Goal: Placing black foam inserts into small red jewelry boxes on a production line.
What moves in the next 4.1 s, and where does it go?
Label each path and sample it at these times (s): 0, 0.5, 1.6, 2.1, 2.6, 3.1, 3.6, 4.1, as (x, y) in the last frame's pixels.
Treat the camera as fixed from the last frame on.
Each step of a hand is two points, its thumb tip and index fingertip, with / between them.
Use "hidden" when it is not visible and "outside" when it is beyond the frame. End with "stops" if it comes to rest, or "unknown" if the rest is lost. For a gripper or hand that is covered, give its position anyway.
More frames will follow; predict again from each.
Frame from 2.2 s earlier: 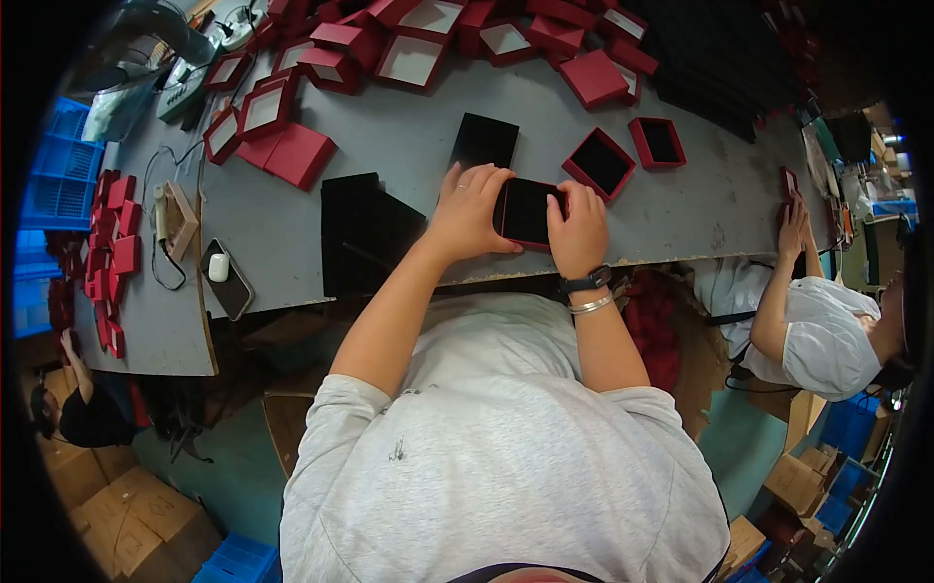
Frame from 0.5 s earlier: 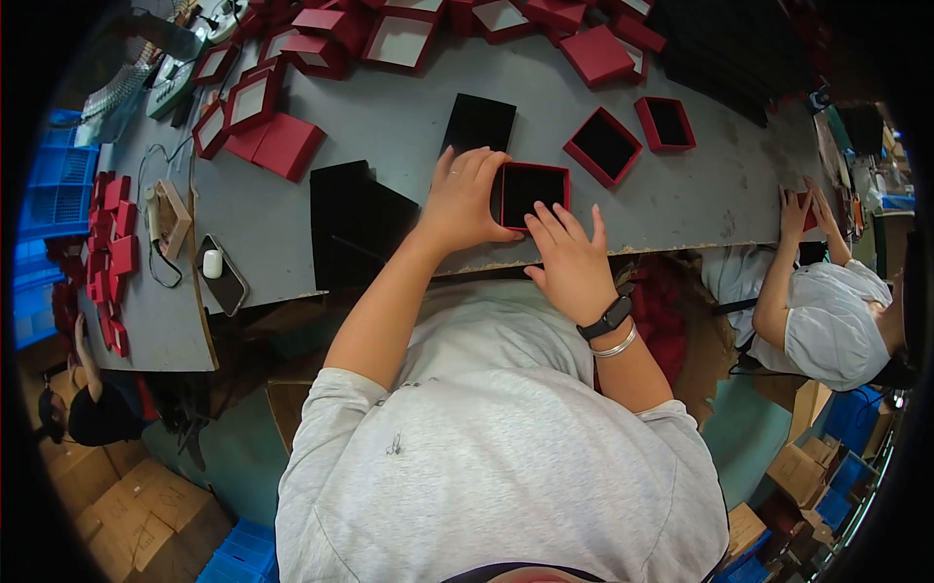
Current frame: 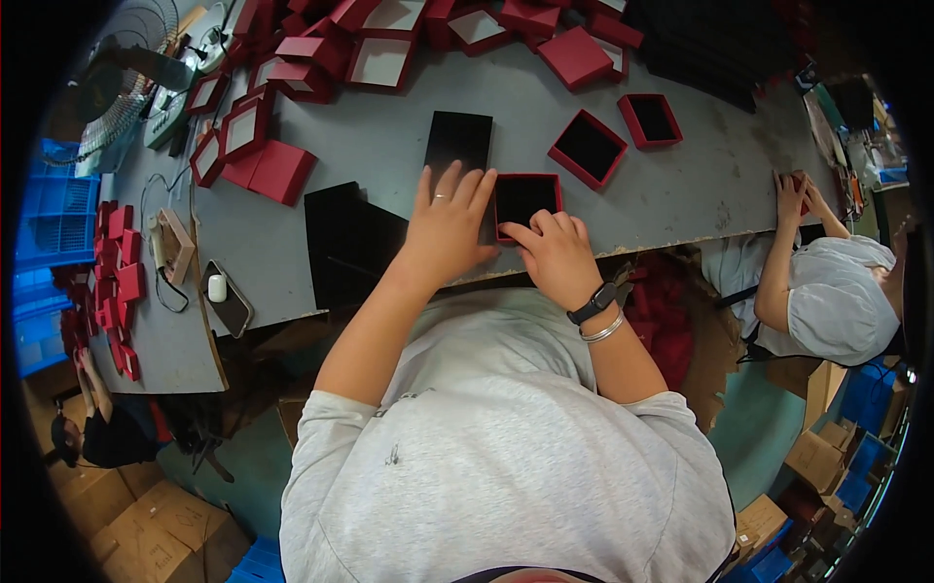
red jewelry box: (527, 206) (658, 161) stops
red jewelry box: hidden hidden (542, 196) (527, 213) (526, 206) (494, 241) (492, 225) (496, 225)
black foam insert: (527, 203) (659, 160) stops
black foam insert: (375, 239) (376, 241) (504, 240) (550, 182) (544, 186) (499, 219) stops
left hand: (496, 249)/(495, 169) (387, 282)/(367, 209) (489, 262)/(524, 235) (549, 234)/(503, 156) (538, 235)/(502, 162) (482, 265)/(470, 181) (469, 268)/(488, 251) (473, 262)/(477, 255)
right hand: (525, 250)/(508, 229) (546, 138)/(546, 100) (549, 236)/(555, 197) (566, 182)/(575, 157) (566, 189)/(568, 165) (521, 232)/(536, 203) (508, 273)/(509, 238) (513, 268)/(510, 259)

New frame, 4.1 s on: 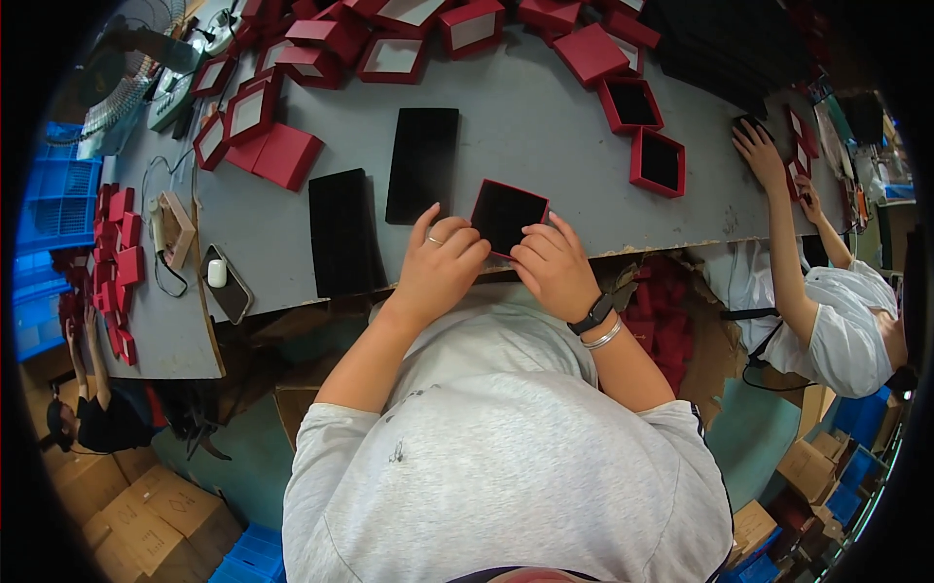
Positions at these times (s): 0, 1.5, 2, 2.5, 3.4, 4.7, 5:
red jewelry box: (508, 219) (610, 173) stops
red jewelry box: (471, 26) (477, 22) (484, 86) (484, 86) (499, 236) (498, 227) (493, 228)
black foam insert: (508, 217) (612, 169) stops
black foam insert: hidden (602, 4) outside (490, 37) (496, 227) stops
black foam strip: (422, 165) (338, 218) (348, 203) (356, 195) (344, 218) stops
left hand: (478, 255)/(483, 249) (351, 268)/(310, 218) (381, 267)/(333, 218) (416, 243)/(368, 183) (487, 270)/(471, 192) (488, 270)/(482, 209) (490, 268)/(477, 216)
right hand: (518, 263)/(517, 254) (491, 31)/(480, 3) outside (522, 58)/(512, 41) (527, 256)/(517, 255) (515, 263)/(519, 224) (529, 265)/(527, 245)

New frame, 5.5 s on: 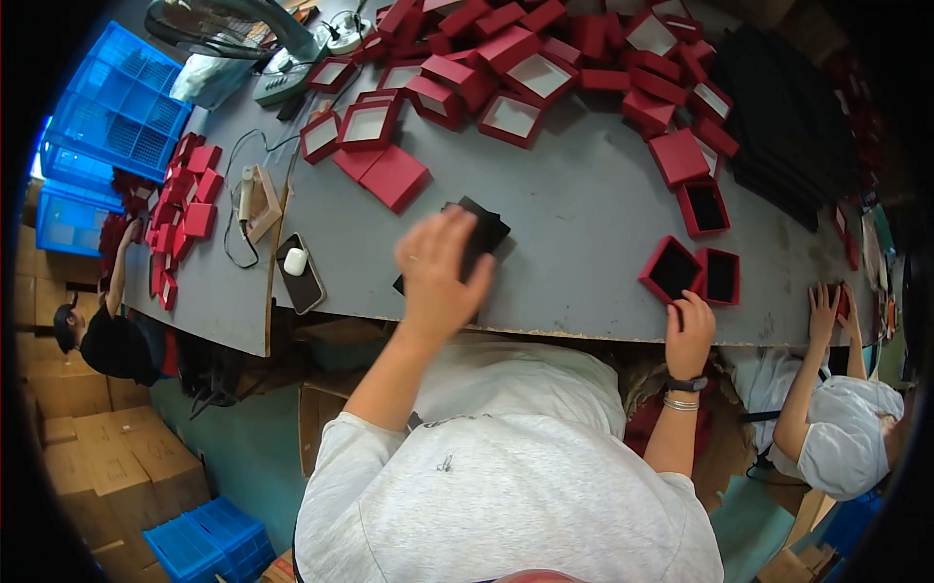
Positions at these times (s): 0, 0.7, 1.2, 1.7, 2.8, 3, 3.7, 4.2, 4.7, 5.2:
red jewelry box: (671, 270) (728, 277) stops
red jewelry box: (395, 178) (401, 168) (589, 300) (619, 279) (619, 279) (616, 275) (612, 290) (617, 280) stops
black foam insert: (673, 270) (731, 277) stops
black foam strip: (470, 240) (470, 240) (443, 249) (499, 261) hidden hidden hidden hidden hidden hidden
black foam insert: hidden hidden hidden hidden (621, 264) (623, 270) (605, 279) (614, 278) (622, 275) (622, 275)
black foam insert: hidden hidden hidden hidden (643, 277) (646, 276) (617, 292) (636, 363) (604, 354) (611, 357)
left hand: (486, 262)/(469, 218) (414, 196)/(372, 155) (516, 312)/(481, 243) (486, 295)/(473, 234) (566, 305)/(563, 218) (601, 309)/(608, 224) (594, 316)/(609, 244) (586, 307)/(594, 287) (590, 307)/(607, 267) (588, 306)/(609, 265)
right hand: (673, 309)/(680, 301) (525, 285)/(529, 256) (602, 271)/(594, 264) (516, 282)/(531, 240) (659, 275)/(661, 247) (661, 264)/(659, 245) (633, 288)/(632, 274) (657, 350)/(655, 341) (616, 336)/(619, 334) (629, 333)/(633, 334)

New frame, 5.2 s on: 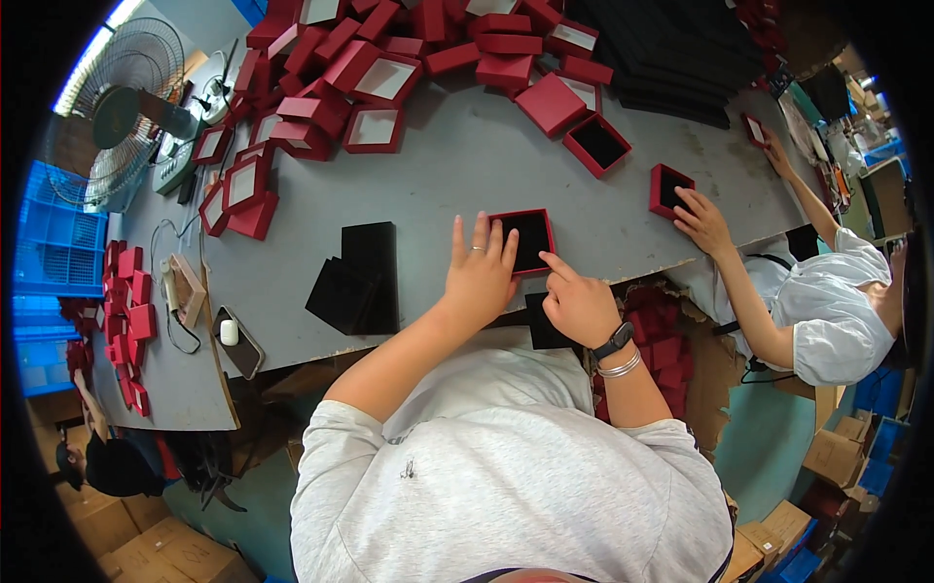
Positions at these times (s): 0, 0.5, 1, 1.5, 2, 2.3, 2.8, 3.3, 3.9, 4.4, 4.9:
red jewelry box: (597, 144) (597, 144) (698, 147) (732, 152) (732, 152) (732, 152) (732, 152) (732, 152) (732, 152) (732, 152) hidden
red jewelry box: (522, 242) (693, 207) stops
red jewelry box: (550, 103) (550, 103) (550, 103) (533, 125) (502, 225) (502, 225) (502, 225) (502, 225) (479, 217) (485, 217) (491, 217)
black foam insert: (524, 240) (694, 206) stops
black foam insert: (546, 322) (629, 251) (634, 190) (549, 202) (527, 386) (556, 302) (489, 208) (484, 215) (480, 212) (486, 215) (492, 216)
black foam insert: (340, 294) (345, 288) (352, 293) (333, 308) (453, 237) (433, 205) (418, 216) (421, 188) (430, 186) stops
left hand: (508, 281)/(513, 234) (367, 297)/(317, 263) (375, 310)/(325, 274) (364, 320)/(310, 284) (472, 263)/(430, 210) (452, 225)/(406, 181) (430, 223)/(409, 206) (439, 195)/(419, 182) (436, 193)/(429, 179) stops
right hand: (556, 293)/(561, 293) (649, 206)/(656, 204) (645, 148)/(655, 135) (533, 156)/(536, 126) (498, 353)/(489, 334) (558, 298)/(551, 265) (501, 200)/(497, 179) (505, 211)/(499, 193) (488, 248)/(485, 208) (483, 272)/(473, 223) (498, 269)/(497, 246)

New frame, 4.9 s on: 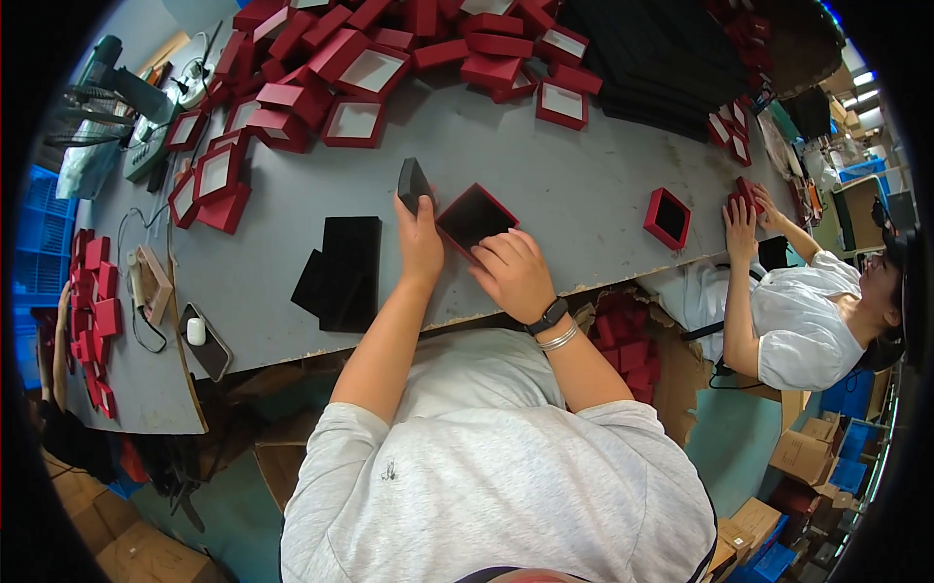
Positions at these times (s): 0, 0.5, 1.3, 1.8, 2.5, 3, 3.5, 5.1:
red jewelry box: (477, 222) (637, 161) stops
red jewelry box: hidden hidden (458, 218) (442, 258) (452, 252) (453, 253) (464, 255) (646, 218)
black foam insert: (476, 220) (640, 160) stops
black foam insert: (414, 185) (418, 250) (387, 290) (469, 249) (451, 249) (451, 251) (462, 254) (647, 217)
black foam insert: (320, 286) (320, 286) (320, 286) (320, 286) (320, 286) (320, 286) (320, 286) (376, 294)
left hand: (421, 194)/(410, 177) (438, 269)/(397, 221) (399, 316)/(371, 265) (460, 300)/(408, 237) (462, 291)/(406, 238) (460, 291)/(409, 238) (464, 295)/(415, 239) (403, 324)/(354, 271)
right hand: (474, 272)/(474, 249) (577, 226)/(581, 210) (461, 256)/(464, 225) (491, 245)/(499, 218) (461, 267)/(477, 231) (462, 280)/(468, 244) (483, 300)/(480, 274) (488, 106)/(498, 62)

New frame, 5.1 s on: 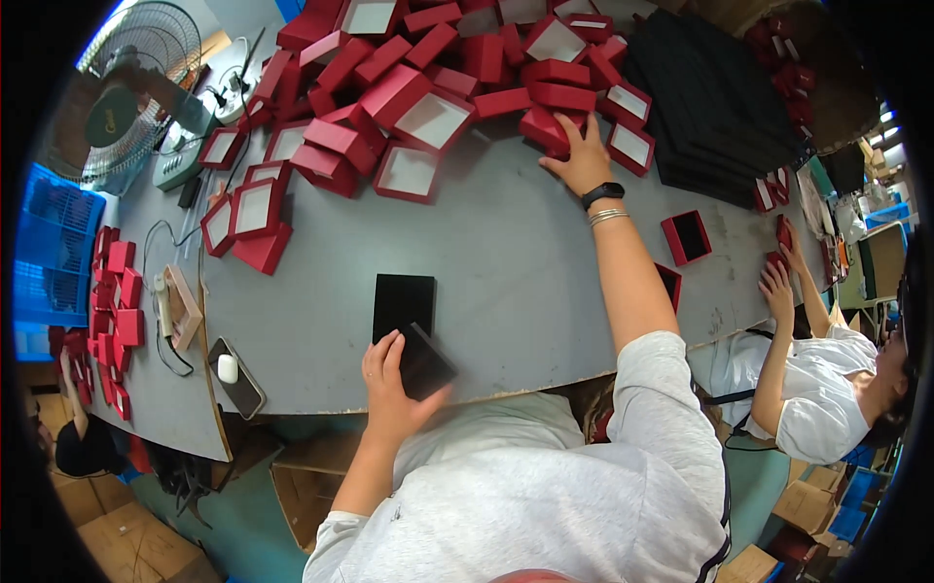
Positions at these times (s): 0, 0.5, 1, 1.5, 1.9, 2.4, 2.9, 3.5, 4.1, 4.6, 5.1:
red jewelry box: (547, 131) (594, 152) (512, 250) (573, 270) (578, 295) (578, 295) (578, 295) (578, 295) (578, 295) (526, 303) (475, 346)
red jewelry box: hidden hidden (556, 250) (516, 293) (520, 319) (495, 372) (484, 368) (484, 372) (630, 299) (677, 288) (677, 288)
black foam insert: (423, 361) (419, 352) (416, 352) (496, 311) (522, 324) (494, 371) (484, 369) (483, 374) (634, 303) (680, 287) (680, 287)
black foam strip: (404, 313) (404, 313) (404, 313) (404, 313) (404, 313) (404, 313) (404, 313) (404, 313) (396, 307) (482, 339) (424, 364)
left hand: (445, 387)/(400, 335) (433, 375)/(394, 328) (432, 366)/(389, 328) (509, 330)/(471, 277) (511, 349)/(510, 287) (482, 396)/(484, 319) (471, 401)/(465, 322) (471, 403)/(461, 328) (408, 353)/(362, 303) (456, 389)/(456, 339) (434, 390)/(445, 350)
right hand: (543, 160)/(558, 114) (602, 182)/(606, 146) (532, 283)/(540, 245) (591, 276)/(595, 275) (541, 349)/(556, 306) (503, 390)/(481, 380) (482, 412)/(473, 374) (492, 390)/(498, 353) (625, 339)/(629, 332) (528, 326)/(536, 303) (553, 316)/(558, 289)

